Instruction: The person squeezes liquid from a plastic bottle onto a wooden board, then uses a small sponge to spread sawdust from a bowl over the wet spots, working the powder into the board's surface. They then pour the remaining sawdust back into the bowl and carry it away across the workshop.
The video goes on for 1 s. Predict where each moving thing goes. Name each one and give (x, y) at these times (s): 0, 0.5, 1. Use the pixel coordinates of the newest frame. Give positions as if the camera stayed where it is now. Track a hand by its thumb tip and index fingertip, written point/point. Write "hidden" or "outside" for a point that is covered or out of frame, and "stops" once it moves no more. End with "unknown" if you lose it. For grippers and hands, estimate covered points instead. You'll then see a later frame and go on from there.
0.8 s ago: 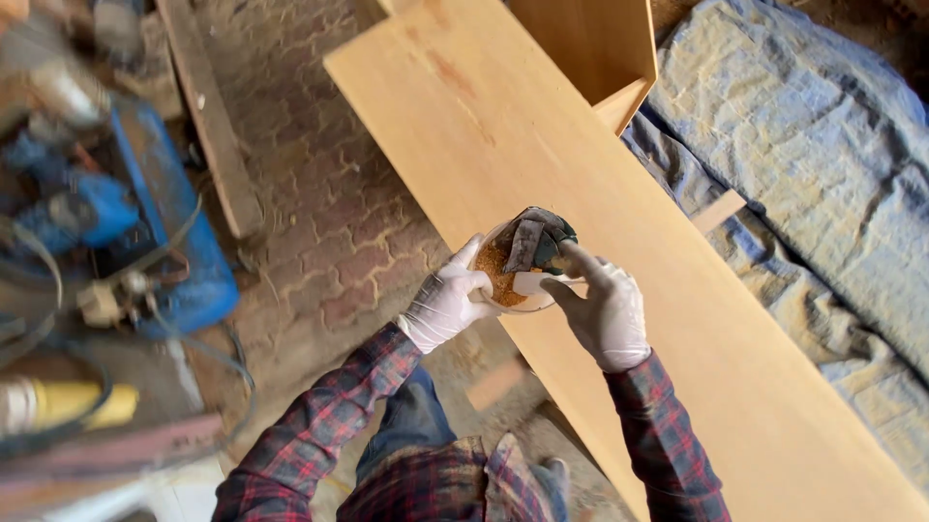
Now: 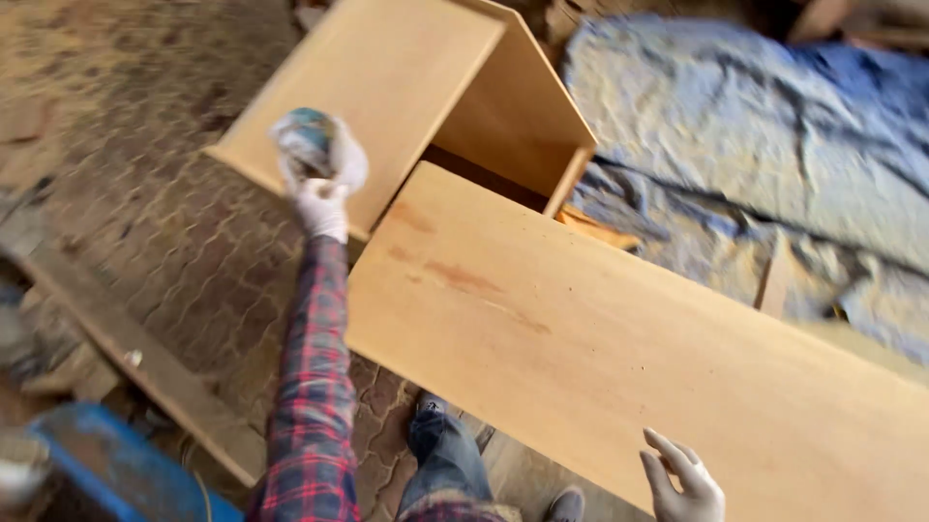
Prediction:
left hand: (341, 189)/(332, 187) (401, 184)/(400, 162) (443, 269)/(440, 244)
right hand: (642, 453)/(649, 432) outside outside

